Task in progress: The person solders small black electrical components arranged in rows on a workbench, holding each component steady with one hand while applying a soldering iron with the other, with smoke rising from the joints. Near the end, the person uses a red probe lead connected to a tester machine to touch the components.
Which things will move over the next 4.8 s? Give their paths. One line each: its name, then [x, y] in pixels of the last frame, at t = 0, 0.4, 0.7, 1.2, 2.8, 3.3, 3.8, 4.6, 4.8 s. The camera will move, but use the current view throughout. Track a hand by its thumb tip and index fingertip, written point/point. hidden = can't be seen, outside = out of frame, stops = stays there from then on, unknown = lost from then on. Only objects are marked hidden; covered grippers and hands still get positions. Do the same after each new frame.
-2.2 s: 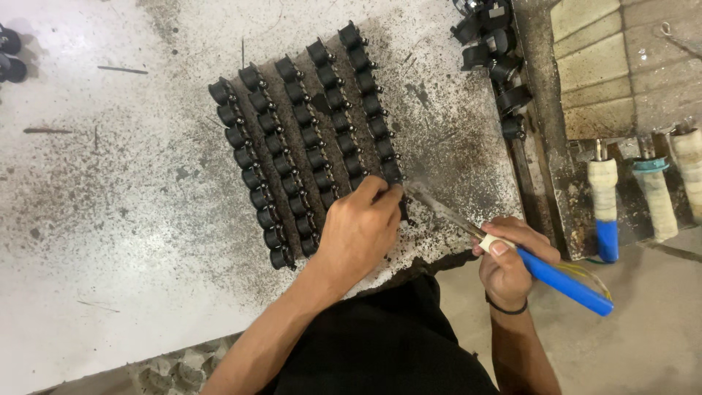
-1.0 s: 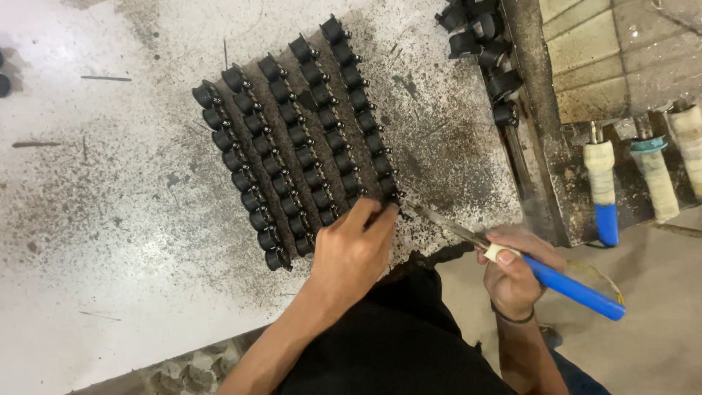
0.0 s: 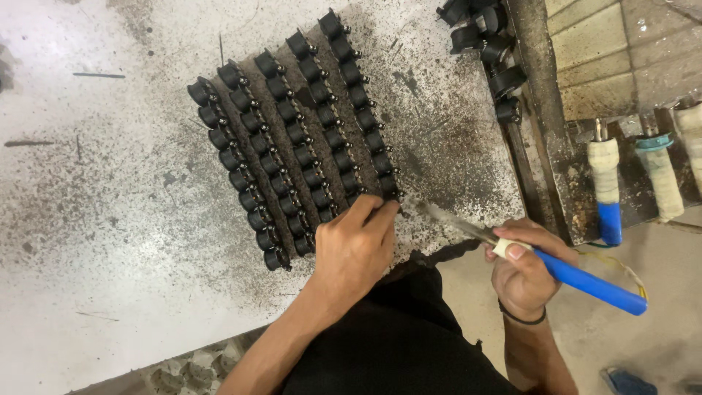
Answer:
blue-handled soldering iron: [533, 256] [533, 256] [554, 247] [523, 239] hidden outside stops
left hand: [388, 219]/[394, 205] [390, 212]/[393, 202] [386, 208]/[384, 198] [381, 198]/[389, 183] unknown
right hand: [515, 249]/[502, 235] [512, 252]/[500, 234] [532, 241]/[518, 226] [504, 236]/[491, 217] outside outside unknown

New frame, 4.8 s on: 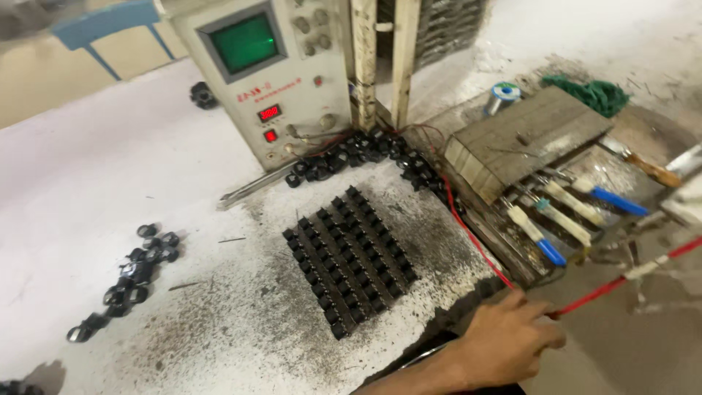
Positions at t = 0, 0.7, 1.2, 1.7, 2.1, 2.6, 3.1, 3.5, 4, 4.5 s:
red test lead with white probes: [647, 269] [477, 296] [481, 289] [477, 281] [470, 270] [463, 261] [450, 243] [443, 234] [434, 222] [421, 212]
left hand: [543, 356]/[563, 356] outside outside outside/[523, 387] outside/[523, 392] outside/[521, 391] [519, 393]/[522, 381] [513, 393]/[524, 378] [525, 376]/[532, 373] [531, 366]/[536, 363]
right hand: [640, 218]/[637, 201] [456, 268]/[448, 257] [443, 273]/[441, 273] [441, 269]/[439, 267] [430, 258]/[428, 257] [419, 241]/[418, 242] [405, 228]/[404, 228] [398, 217]/[397, 216] [382, 205]/[381, 205] [372, 195]/[373, 197]

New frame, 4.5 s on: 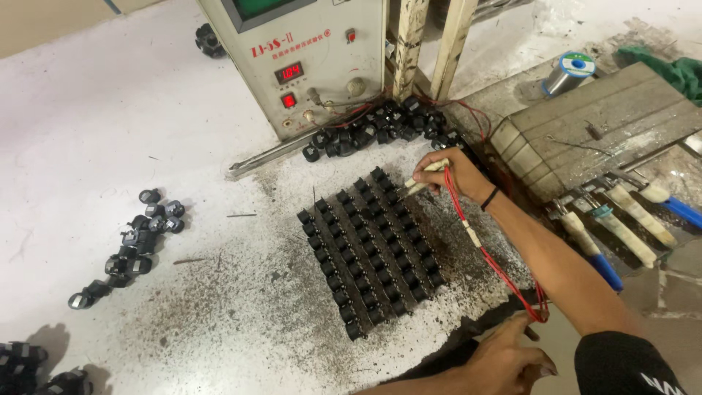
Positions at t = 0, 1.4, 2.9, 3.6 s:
red test lead with white probes: [455, 197] [440, 175] [438, 201] [450, 225]
left hand: [556, 375]/[563, 373] [563, 347]/[567, 349] [563, 369]/[568, 373] [544, 375]/[560, 368]
right hand: [401, 174]/[401, 175] [376, 149]/[379, 149] [376, 185]/[376, 184] [398, 201]/[399, 199]

